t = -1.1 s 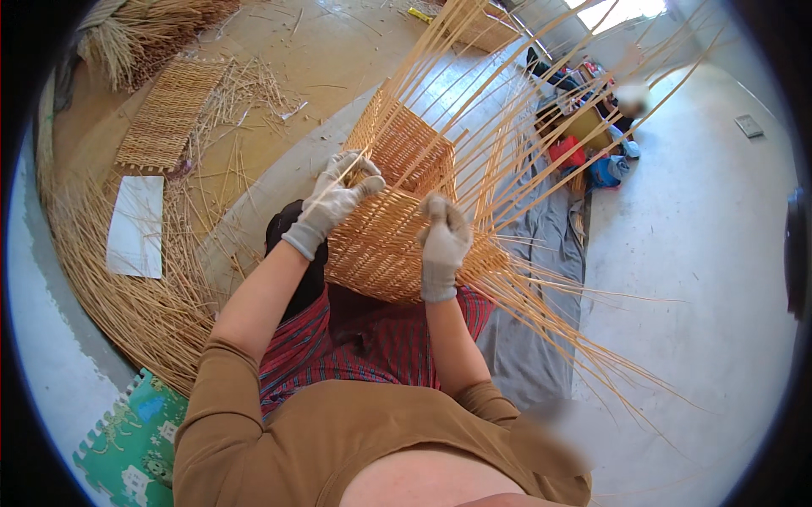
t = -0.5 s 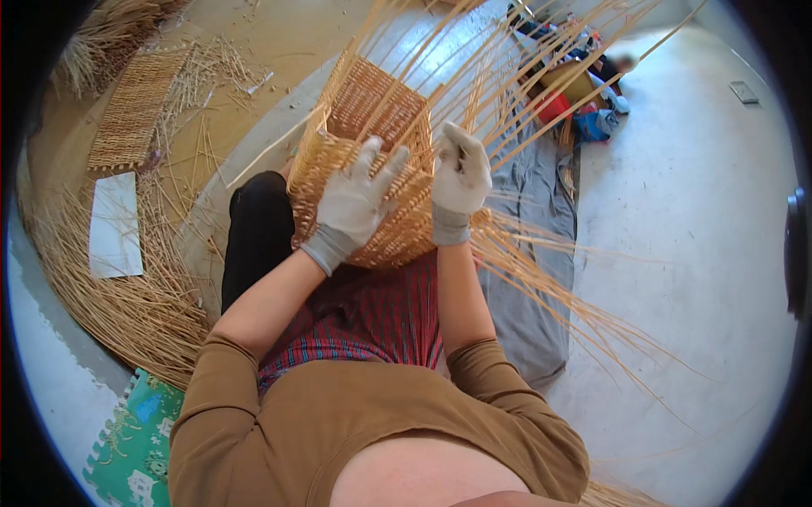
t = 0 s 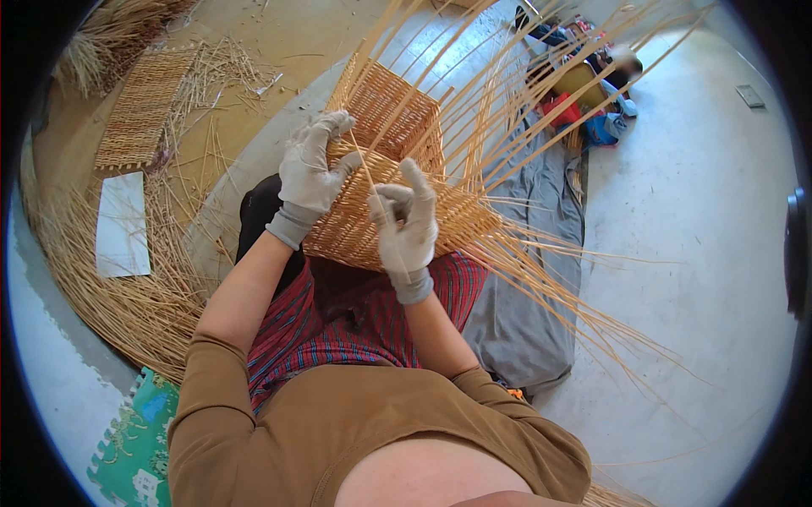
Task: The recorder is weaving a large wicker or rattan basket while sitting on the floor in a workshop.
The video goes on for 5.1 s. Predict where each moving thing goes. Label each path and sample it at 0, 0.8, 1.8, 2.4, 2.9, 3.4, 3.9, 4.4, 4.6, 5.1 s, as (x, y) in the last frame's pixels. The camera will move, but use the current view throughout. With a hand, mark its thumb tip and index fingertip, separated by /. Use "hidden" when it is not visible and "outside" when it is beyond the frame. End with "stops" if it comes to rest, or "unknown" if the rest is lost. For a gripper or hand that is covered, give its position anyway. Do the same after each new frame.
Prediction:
woven wicker basket: (387, 175) (383, 180) (398, 190) (393, 174) (415, 188) (387, 181) (388, 165) (370, 155) (368, 151) (380, 157)
left hand: (357, 153)/(346, 119) (344, 164)/(385, 147) (341, 162)/(368, 112) (359, 87)/(368, 44) (367, 97)/(377, 51) (355, 108)/(358, 59) (325, 90)/(334, 35) (292, 199)/(273, 165) (294, 198)/(274, 165) (301, 203)/(285, 170)
right hand: (383, 199)/(398, 170) (449, 186)/(458, 158) (341, 254)/(340, 251) (380, 259)/(375, 252) (462, 130)/(494, 112) (438, 120)/(462, 98) (423, 117)/(455, 88) (450, 270)/(470, 257) (446, 269)/(465, 256) (447, 265)/(464, 251)

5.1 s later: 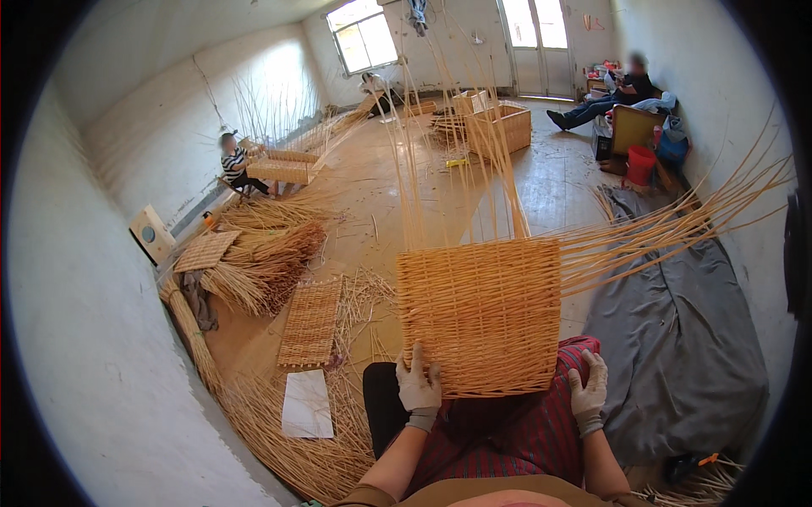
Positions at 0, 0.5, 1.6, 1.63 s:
woven wicker basket: (480, 314) (487, 312) (463, 264) (469, 266)
left hand: (436, 364)/(415, 344) (442, 368)/(425, 346) (418, 297)/(400, 277) (418, 292)/(400, 272)
right hand: (572, 373)/(585, 355) (485, 395)/(498, 363) (533, 452)/(530, 449) (530, 451)/(527, 449)

